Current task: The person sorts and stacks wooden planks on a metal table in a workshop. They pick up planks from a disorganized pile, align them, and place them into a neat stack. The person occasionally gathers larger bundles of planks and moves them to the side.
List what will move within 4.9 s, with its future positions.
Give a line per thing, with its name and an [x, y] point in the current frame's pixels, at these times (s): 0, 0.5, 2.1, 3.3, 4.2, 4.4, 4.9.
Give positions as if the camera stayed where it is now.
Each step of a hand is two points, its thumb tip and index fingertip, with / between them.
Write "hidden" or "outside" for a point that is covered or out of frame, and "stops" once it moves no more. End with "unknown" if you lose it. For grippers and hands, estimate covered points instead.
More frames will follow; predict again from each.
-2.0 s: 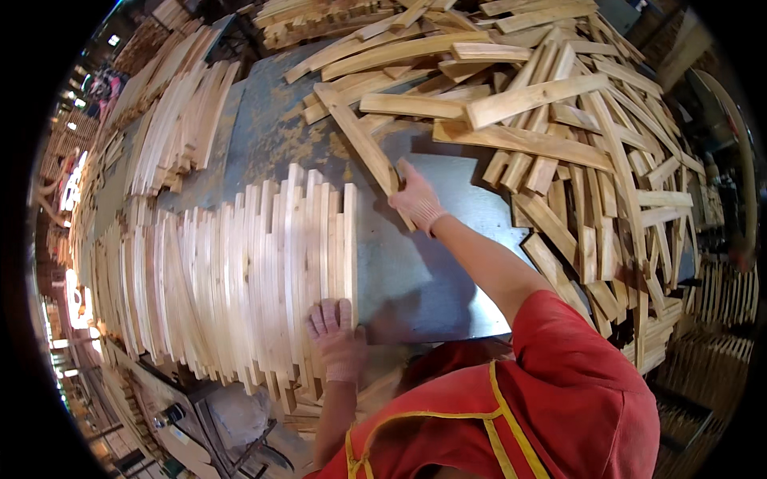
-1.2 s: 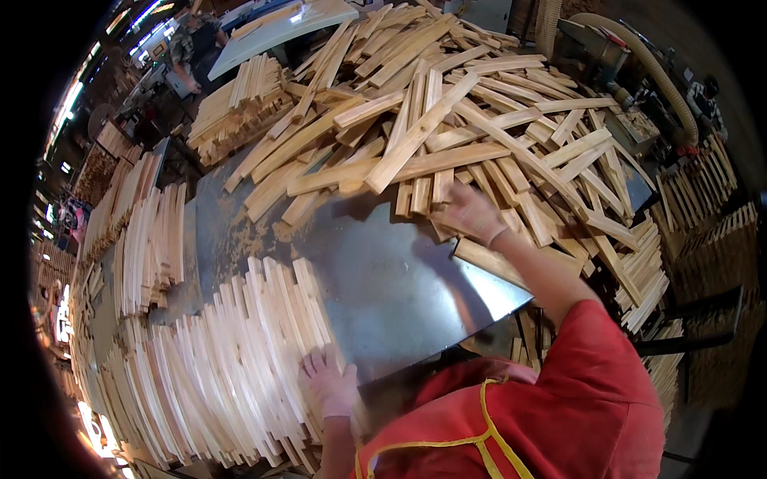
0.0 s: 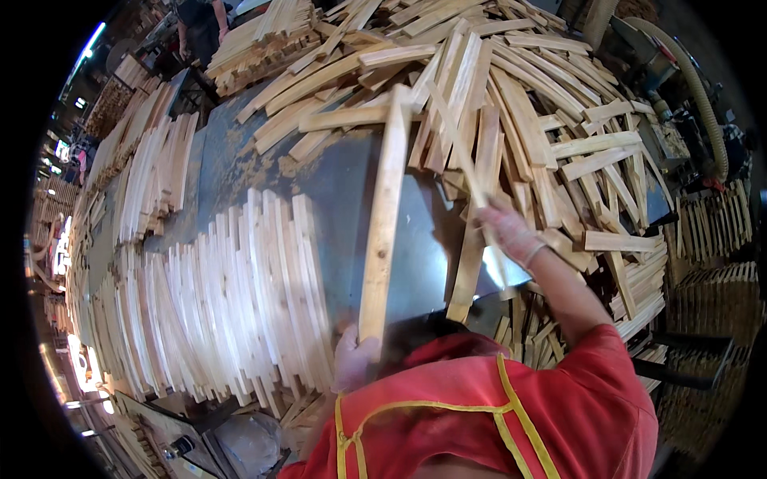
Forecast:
wide knotted wooden plank: [383, 216] [317, 267] hidden hidden hidden hidden hidden
curved wooden plank: [467, 180] [328, 283] hidden hidden hidden hidden hidden
large bundle of pale planks: hidden hidden [321, 279] [294, 242] [142, 190] [142, 176] [142, 176]
small bunch of planks: [453, 96] [453, 96] [453, 96] [453, 96] hidden hidden [444, 116]
left hand: [375, 339]/[373, 329] [375, 368]/[346, 345] [281, 389]/[262, 399] [284, 317]/[255, 304] [122, 229]/[126, 232] [135, 246]/[127, 246] [304, 175]/[299, 157]
right hand: [476, 215]/[475, 202] [363, 289]/[367, 270] [405, 219]/[409, 200] [347, 216]/[347, 202] [166, 146]/[165, 150] [219, 168]/[220, 171] [449, 136]/[474, 129]

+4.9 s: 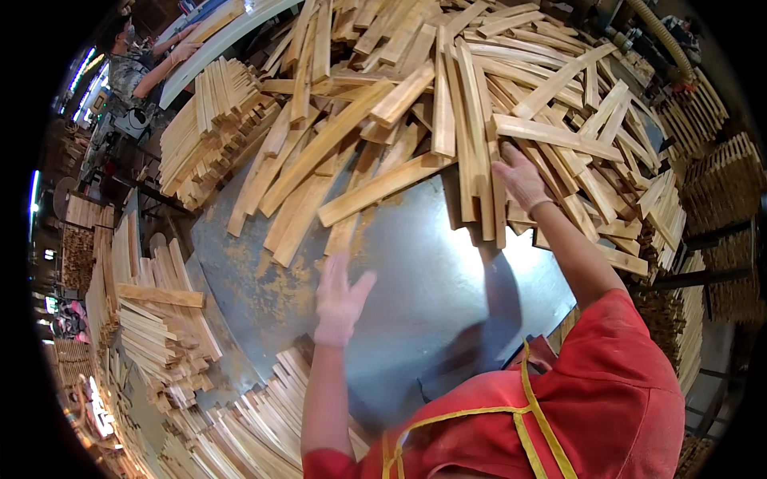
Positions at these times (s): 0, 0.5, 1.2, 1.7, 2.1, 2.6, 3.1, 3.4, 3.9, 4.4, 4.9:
small bunch of planks: [473, 144] [466, 211] [375, 384] [353, 408] [353, 408] [353, 408] [353, 408] [353, 408] hidden hidden hidden
pair of wooden planks: hidden hidden hidden hidden [506, 151] [494, 153] [459, 307] [452, 337] [375, 426] stops
wide wooden plank: [557, 135] [557, 135] [557, 135] [557, 135] [526, 139] [531, 149] [489, 276] [491, 306] [381, 405] [386, 409] [386, 409]
wooden plank: hidden hidden hidden hidden hidden [541, 179] [511, 241] [502, 273] [502, 273] [496, 249] [426, 380]
wooden plank: hidden hidden hidden hidden hidden hidden [533, 224] [524, 263] [524, 263] [514, 241] [449, 370]
left hand: [367, 277]/[341, 255] [470, 280]/[450, 257] [434, 419]/[397, 420] [410, 423]/[369, 423] [501, 330]/[477, 303] [532, 199]/[485, 194] [472, 378]/[449, 360] [471, 383]/[465, 373] [431, 439]/[395, 442] [496, 338]/[465, 315] [465, 415]/[436, 404]
right hand: [488, 163]/[502, 144] [470, 255]/[463, 230] [393, 392]/[393, 363] [498, 230]/[493, 195] [569, 151]/[562, 131] [542, 180]/[537, 159] [514, 324]/[506, 288] [493, 328]/[492, 310] [414, 421]/[403, 404] [496, 257]/[497, 244] [453, 387]/[451, 368]

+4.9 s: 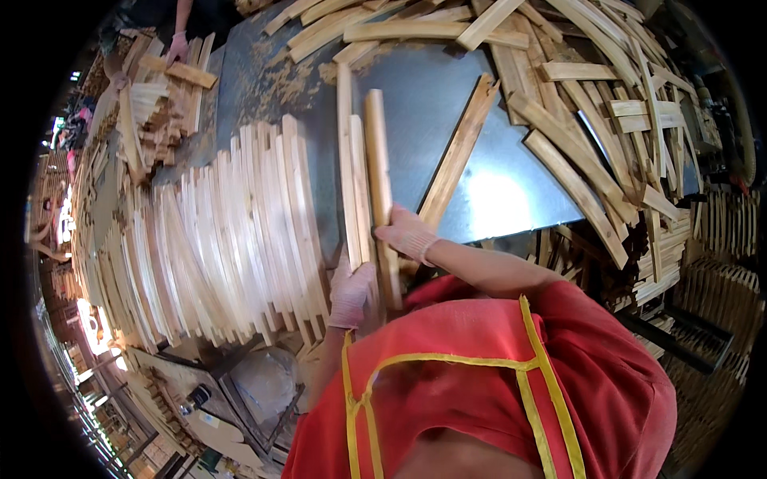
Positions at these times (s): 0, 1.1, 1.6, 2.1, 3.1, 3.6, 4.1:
tan wooden plank: [459, 153] [522, 184] [353, 236] [378, 188] [691, 265] [661, 280] [666, 273]
wooden plank: hidden [383, 169] [243, 223] [238, 212] hidden hidden hidden
wooden plank: hidden hidden hidden hidden [502, 40] [502, 40] [477, 104]
left hand: [373, 271]/[353, 245] [375, 270]/[380, 235] [306, 287]/[287, 264] [251, 235]/[241, 225] [489, 75]/[468, 55] [490, 88]/[468, 82] [504, 132]/[488, 133]
right hand: [377, 230]/[388, 218] [512, 169]/[510, 151] [332, 205]/[341, 196] [395, 237]/[391, 225] [661, 289]/[665, 273] [647, 283]/[650, 288] [669, 278]/[673, 278]

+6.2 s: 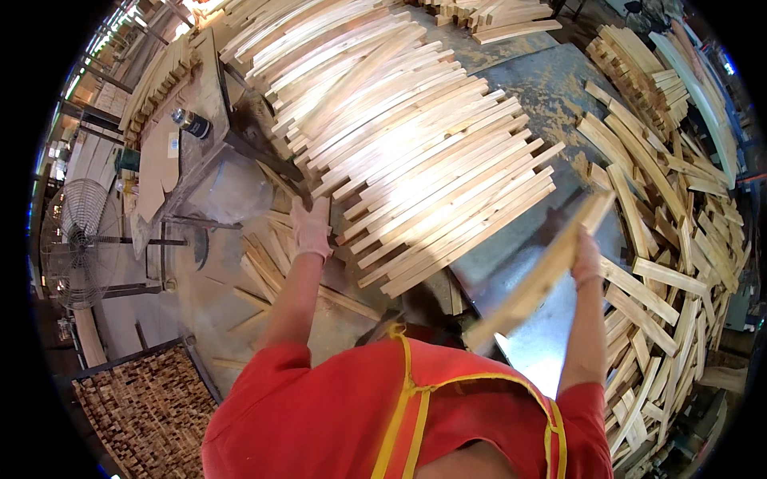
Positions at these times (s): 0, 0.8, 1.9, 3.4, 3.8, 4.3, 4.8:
large bundle of pale planks: [455, 204] [481, 224] [532, 38] stops
wooden plank: hidden [630, 282] hidden [505, 176] [439, 131] [441, 112] hidden
wooden plank: hidden hidden hidden [627, 315] [485, 204] [449, 125] hidden
left hand: [321, 202]/[306, 197] [415, 212]/[401, 186] [507, 18]/[494, 9] [496, 183]/[498, 168] [443, 177]/[441, 155] [436, 169]/[451, 135] [583, 287]/[607, 257]
right hand: [571, 227]/[564, 228] [508, 266]/[518, 251] [560, 58]/[559, 60] [607, 303]/[618, 318] [456, 220]/[468, 210] [590, 286]/[592, 288] [637, 330]/[641, 360]

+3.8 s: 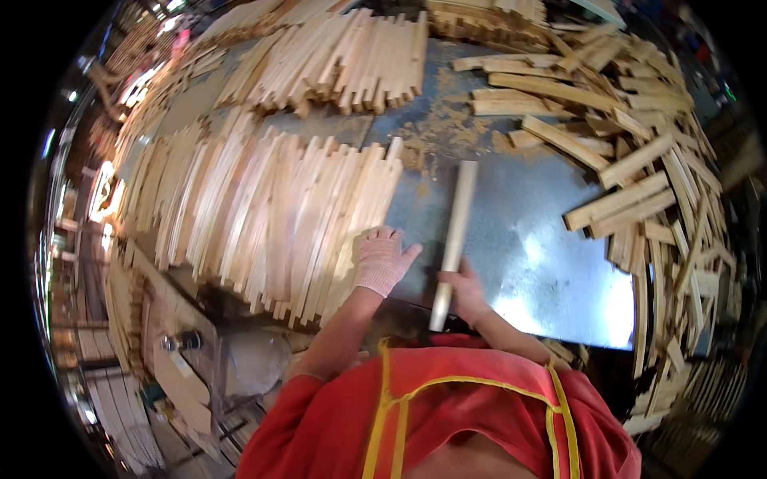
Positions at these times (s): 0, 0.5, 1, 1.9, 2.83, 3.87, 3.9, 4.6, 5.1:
wooden plank: [374, 222] [363, 202] hidden hidden hidden hidden hidden hidden hidden
wooden plank: [453, 245] [377, 206] hidden hidden hidden hidden hidden hidden hidden
wooden plank: [616, 201] [616, 201] [616, 201] [473, 236] hidden hidden hidden hidden hidden
wooden plank: [633, 214] [633, 214] [633, 214] [489, 232] hidden hidden hidden hidden hidden
wooden plank: hidden hidden [626, 244] [488, 249] hidden hidden hidden hidden hidden
wooden plank: hidden hidden [695, 281] hidden [681, 288] [527, 250] [513, 248] hidden hidden
pair of wooden planks: hidden hidden hidden hidden hidden [685, 350] [685, 350] [670, 346] [666, 344]
left hand: [405, 252]/[390, 236] [395, 248]/[385, 213] [576, 234]/[577, 192] [458, 294]/[443, 269] [405, 267]/[386, 235] [474, 267]/[468, 238] [474, 266]/[467, 233] [581, 250]/[596, 221] [652, 270]/[661, 259]
right hand: [441, 279]/[444, 260] [581, 230]/[585, 227] [644, 219]/[665, 235] [453, 306]/[452, 283] [666, 266]/[679, 271] [461, 303]/[483, 287] [454, 306]/[473, 288] [664, 357]/[681, 350] [658, 364]/[666, 349]

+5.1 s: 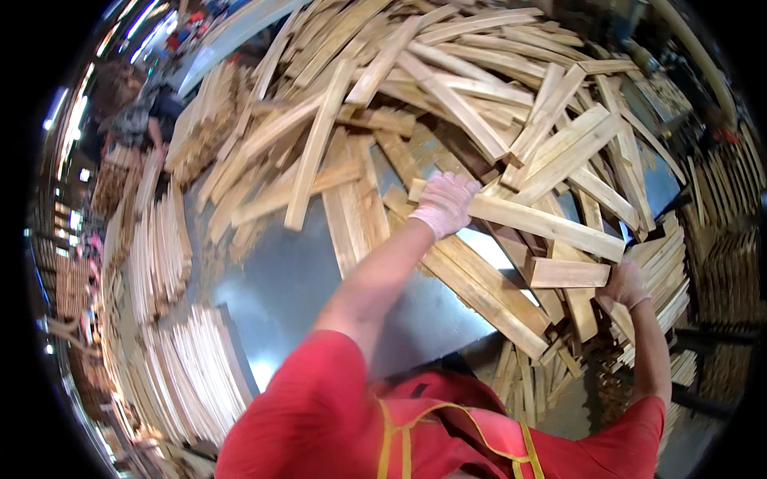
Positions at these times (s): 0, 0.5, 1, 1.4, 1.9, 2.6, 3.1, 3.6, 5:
curved pale plank: [518, 216] [256, 307] [238, 372] hidden hidden hidden hidden hidden hidden
pair of wooden planks: [575, 274] [410, 268] [276, 319] [241, 344] hidden hidden hidden hidden hidden
small bunch of planks: hidden hidden [439, 296] [449, 296] [384, 156] [336, 268] [261, 341] [254, 336] [254, 336]
wooden plank: hidden hidden [319, 158] [319, 158] [319, 158] [280, 328] [228, 360] hidden hidden
wooden plank: hidden hidden hidden hidden hidden hidden hidden [398, 163] [296, 244]
left hand: [464, 215]/[467, 189] [279, 370]/[264, 355] [294, 373]/[274, 355] [263, 378]/[237, 362] [304, 207]/[275, 176] [282, 367]/[291, 361] [297, 433]/[274, 415] [268, 369]/[243, 359] [268, 367]/[248, 356]
right hand: [599, 290]/[602, 261] [435, 288]/[441, 249] [270, 345]/[288, 329] [435, 302]/[427, 272] [410, 204]/[425, 162] [332, 286]/[334, 262] [262, 367]/[272, 351] [398, 229]/[419, 206] [288, 299]/[302, 266]

